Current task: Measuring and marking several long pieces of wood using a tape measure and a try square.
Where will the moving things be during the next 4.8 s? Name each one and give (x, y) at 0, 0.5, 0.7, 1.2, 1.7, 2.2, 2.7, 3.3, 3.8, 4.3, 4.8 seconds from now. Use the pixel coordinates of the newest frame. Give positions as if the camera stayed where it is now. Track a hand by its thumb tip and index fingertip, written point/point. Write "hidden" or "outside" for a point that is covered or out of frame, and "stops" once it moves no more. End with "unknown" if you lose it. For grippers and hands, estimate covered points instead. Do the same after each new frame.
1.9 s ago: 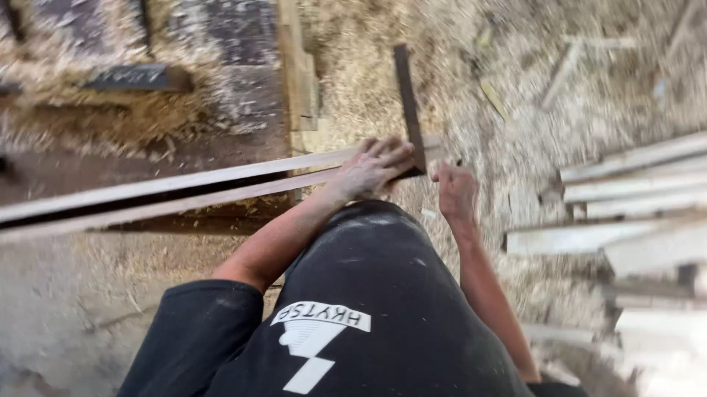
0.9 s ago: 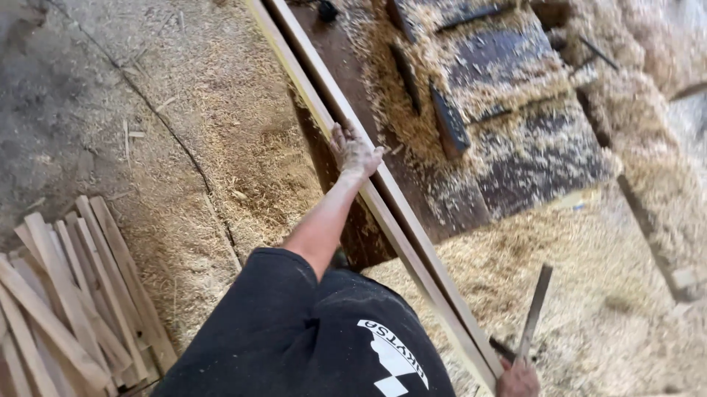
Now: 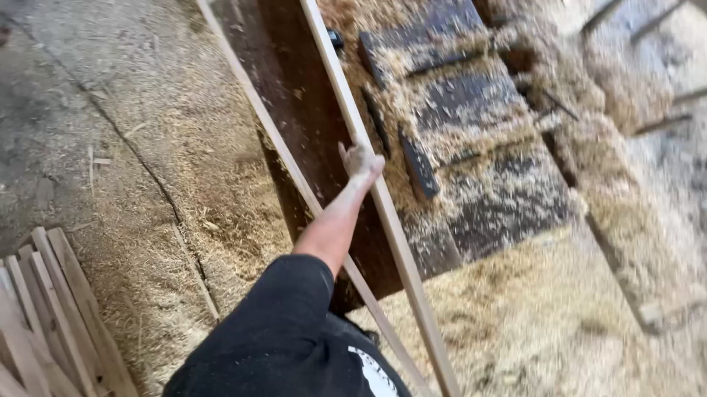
long pinkish wooden plank: (305, 169) (305, 163) (314, 164) (338, 191) (334, 174) (376, 223) (365, 237) stops
long pale cream wooden plank: (357, 138) (380, 159) (390, 161) (388, 180) stops
left hand: (373, 151)/(358, 146) (342, 143)/(329, 152) (328, 164)/(319, 161) (330, 182)/(327, 185) (361, 254)/(351, 247) outside outside outside outside outside outside

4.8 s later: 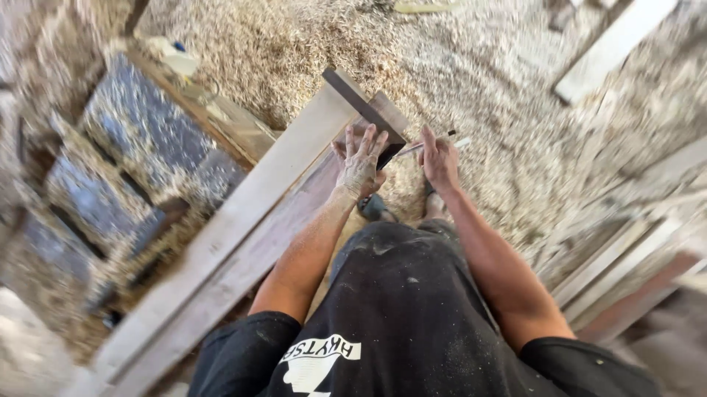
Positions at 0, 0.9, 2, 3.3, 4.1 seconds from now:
metal try square with dark handle: (367, 110) (360, 109) (295, 198) (284, 207) (283, 208)
white pen with black end: (429, 141) (416, 129) (335, 227) (328, 228) (327, 231)
left hand: (379, 176)/(384, 133) (380, 177)/(384, 131) (304, 244)/(307, 219) (303, 254)/(304, 229) (304, 254)/(304, 229)
right hand: (424, 131)/(411, 150) (414, 131)/(426, 147) (317, 230)/(316, 232) (311, 233)/(311, 236) (312, 234)/(311, 240)

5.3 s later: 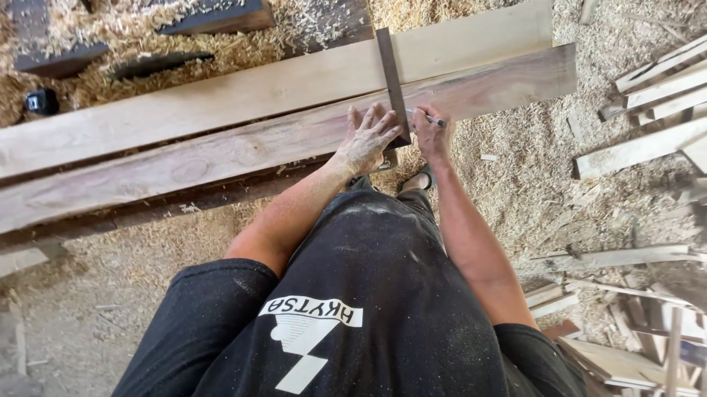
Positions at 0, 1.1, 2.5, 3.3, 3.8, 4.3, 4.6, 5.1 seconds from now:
metal try square with dark handle: (393, 90) (355, 122) (350, 164) (349, 140) (347, 138) stops
white pen with black end: (432, 119) (501, 71) hidden (373, 112) (363, 129) (362, 127) (339, 129) (331, 107)
long pinkish wooden plank: (182, 163) (263, 151) (272, 174) (285, 220) stops
left hand: (375, 154)/(401, 127) (389, 164)/(374, 151) (364, 199)/(365, 191) (363, 166)/(373, 167) (364, 166)/(370, 167) (363, 164)/(370, 166) (365, 160)/(366, 162) (367, 159)/(369, 160)
right hand: (418, 110)/(413, 113) (477, 67)/(466, 93) (498, 118)/(480, 94) (361, 124)/(367, 127) (360, 139)/(356, 141) (359, 137)/(356, 139) (338, 145)/(339, 144) (336, 125)/(338, 127)

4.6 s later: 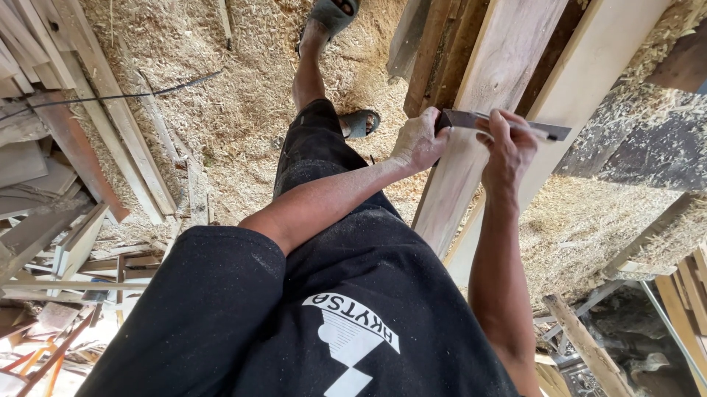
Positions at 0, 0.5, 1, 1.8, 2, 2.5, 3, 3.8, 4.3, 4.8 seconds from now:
metal try square with dark handle: (484, 122) (491, 124) (497, 130) outside outside outside outside outside outside outside
white pen with black end: (515, 126) (537, 122) (566, 118) (496, 63) (468, 100) (563, 126) (530, 92) outside outside outside
long pinkish wooden plank: (519, 39) (519, 39) (519, 39) outside outside outside stops
left hand: (447, 128)/(441, 125) (447, 130)/(441, 129) (447, 139)/(442, 138) outside outside (468, 7)/(460, 14) (470, 1)/(459, 13) outside/(456, 11) outside (468, 4)/(459, 13)
right hand: (497, 115)/(492, 112) (510, 116)/(504, 114) (545, 105)/(543, 102) (463, 75)/(483, 91) (440, 107)/(461, 116) (554, 105)/(523, 122) (504, 71)/(503, 70) outside outside outside

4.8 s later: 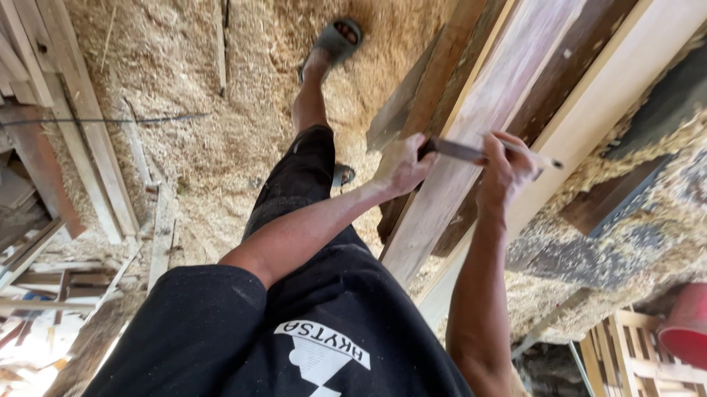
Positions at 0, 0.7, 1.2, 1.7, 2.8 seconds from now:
metal try square with dark handle: (466, 153) (558, 23) outside outside outside
white pen with black end: (524, 152) (531, 130) (554, 94) (570, 61) outside
left hand: (435, 154)/(428, 155) (498, 23)/(489, 30) outside outside outside
right hand: (488, 138)/(487, 134) (513, 125)/(505, 120) (538, 74)/(539, 69) (548, 42)/(547, 40) outside

